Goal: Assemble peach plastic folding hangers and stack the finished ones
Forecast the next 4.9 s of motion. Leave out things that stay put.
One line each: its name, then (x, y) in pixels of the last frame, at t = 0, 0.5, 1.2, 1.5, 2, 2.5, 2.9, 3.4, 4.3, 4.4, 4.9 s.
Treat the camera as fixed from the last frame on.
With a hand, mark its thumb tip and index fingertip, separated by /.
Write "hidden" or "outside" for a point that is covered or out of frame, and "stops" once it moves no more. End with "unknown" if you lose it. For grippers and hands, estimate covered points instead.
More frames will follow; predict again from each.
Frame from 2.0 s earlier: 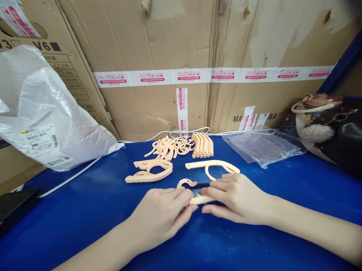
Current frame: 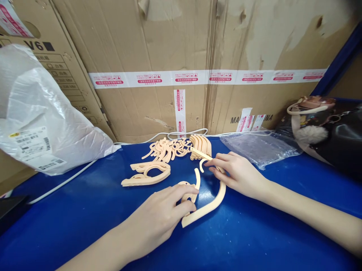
peach plastic folding hanger: (208, 188) (208, 192) (206, 192) (207, 200) (220, 230) (206, 234) (205, 229) (190, 215) (188, 200) (188, 200) (186, 192)
small peach curved hanger clip: (183, 184) (183, 184) (183, 184) (183, 184) (176, 191) (192, 182) (194, 181) (223, 166) (212, 178) (212, 174) (208, 168)
left hand: (174, 207)/(194, 214) (179, 210)/(195, 217) (192, 219)/(201, 219) (194, 221)/(201, 220) (199, 241)/(209, 252) (185, 216)/(194, 229) (197, 233)/(196, 230) (181, 203)/(193, 209) (193, 209)/(194, 188) (197, 218)/(199, 193) (191, 207)/(197, 206)
right hand: (212, 169)/(206, 168) (212, 169)/(207, 167) (212, 180)/(203, 182) (213, 191)/(205, 198) (205, 197)/(190, 195) (212, 172)/(204, 171) (209, 177)/(211, 178) (221, 152)/(218, 160) (207, 172)/(209, 183) (207, 170)/(209, 180) (209, 171)/(211, 179)

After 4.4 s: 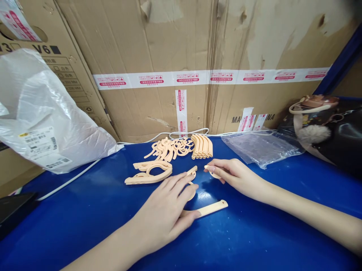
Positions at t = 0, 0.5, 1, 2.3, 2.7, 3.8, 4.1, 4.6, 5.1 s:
peach plastic folding hanger: (189, 197) (187, 189) (187, 185) (187, 186) stops
small peach curved hanger clip: (213, 172) (209, 166) (210, 178) (213, 183) (215, 183) (219, 183) (219, 183) (221, 186) (221, 187)
left hand: (198, 215)/(201, 191) (193, 204)/(198, 204) (190, 195)/(194, 194) (190, 197)/(201, 192) (190, 198)/(202, 191) (191, 199)/(202, 193) stops
right hand: (208, 168)/(210, 178) (210, 169)/(212, 178) (210, 178)/(220, 189) (210, 185)/(219, 186) (212, 187)/(219, 187) (210, 188)/(220, 193) (211, 188)/(220, 194) (211, 190)/(220, 195) (212, 191)/(220, 196)

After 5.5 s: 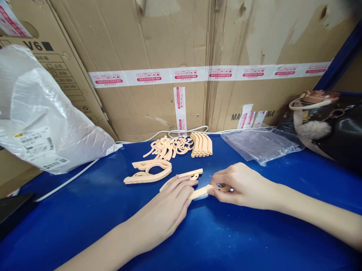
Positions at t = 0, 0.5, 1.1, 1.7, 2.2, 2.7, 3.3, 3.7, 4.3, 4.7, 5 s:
peach plastic folding hanger: (187, 188) (191, 199) (192, 209) (192, 207) (199, 197) (202, 198) (197, 200) (193, 187) stops
small peach curved hanger clip: (221, 188) (230, 202) (207, 208) (213, 220) (210, 182) (207, 180) (188, 205) (182, 194) stops
left hand: (191, 200)/(202, 195) (186, 194)/(197, 188) (185, 193)/(192, 182) (186, 192)/(192, 177) (172, 194)/(195, 179) (181, 194)/(199, 184) (197, 222)/(196, 176) (194, 207)/(192, 170) (195, 211)/(192, 168) (192, 209)/(191, 168) (194, 212)/(192, 168)
right hand: (213, 192)/(224, 196) (233, 214)/(224, 214) (228, 227)/(213, 209) (220, 242)/(211, 227) (218, 183)/(211, 191) (215, 183)/(208, 186) (210, 190)/(200, 187) (206, 180)/(214, 187) (207, 179)/(211, 187) (206, 182)/(213, 189) (207, 180)/(210, 188)

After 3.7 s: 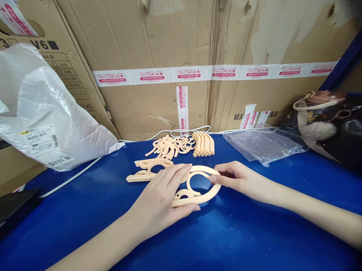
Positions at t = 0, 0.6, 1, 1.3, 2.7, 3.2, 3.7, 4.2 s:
peach plastic folding hanger: (195, 186) (195, 185) (195, 186) (195, 185) (153, 166) stops
small peach curved hanger clip: (185, 193) (185, 193) (184, 195) (184, 194) (143, 170) stops
left hand: (197, 206)/(195, 169) (198, 210)/(195, 167) (194, 208)/(194, 167) (197, 211)/(194, 167) (150, 176)/(157, 151) (153, 177)/(157, 152) stops
right hand: (209, 179)/(217, 186) (210, 178)/(214, 187) (209, 181)/(216, 188) (210, 180)/(212, 187) (210, 200)/(195, 181) stops

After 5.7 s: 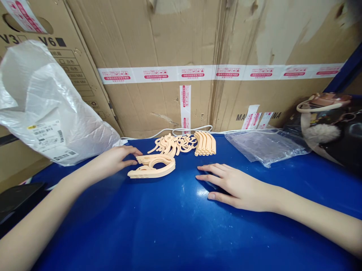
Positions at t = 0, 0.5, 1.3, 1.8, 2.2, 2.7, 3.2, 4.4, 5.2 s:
pair of peach hanger arms: hidden hidden hidden hidden (210, 141) (210, 141) (214, 134) (211, 197) (209, 194)
left hand: (140, 160)/(142, 157) (127, 159)/(134, 161) (164, 165)/(170, 156) (192, 201)/(199, 180) (191, 202)/(198, 181) unknown
right hand: (210, 197)/(196, 180) (210, 198)/(196, 179) (210, 198)/(197, 179) (216, 151)/(214, 150) (203, 136)/(214, 133) (204, 138)/(211, 140) (211, 132)/(208, 136) (219, 150)/(213, 152) (217, 207)/(220, 194)

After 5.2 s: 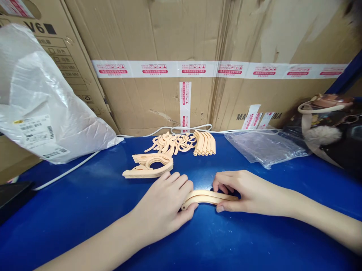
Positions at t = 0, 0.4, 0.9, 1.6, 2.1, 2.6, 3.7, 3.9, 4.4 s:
peach plastic hanger hook: hidden hidden hidden (184, 140) (207, 172) (212, 172) stops
left hand: (196, 203)/(190, 202) (195, 203)/(188, 201) (195, 202)/(187, 201) (194, 203)/(186, 201) (195, 203)/(187, 201) (194, 200)/(188, 199) (197, 205)/(189, 197) (199, 195)/(188, 183) (170, 134)/(160, 136)
right hand: (217, 212)/(221, 197) (213, 192)/(216, 189) (193, 139)/(194, 140) (189, 141)/(186, 142) (223, 181)/(222, 186) (225, 180)/(223, 184) (222, 181)/(223, 184) (222, 180)/(223, 181) (224, 174)/(225, 174)

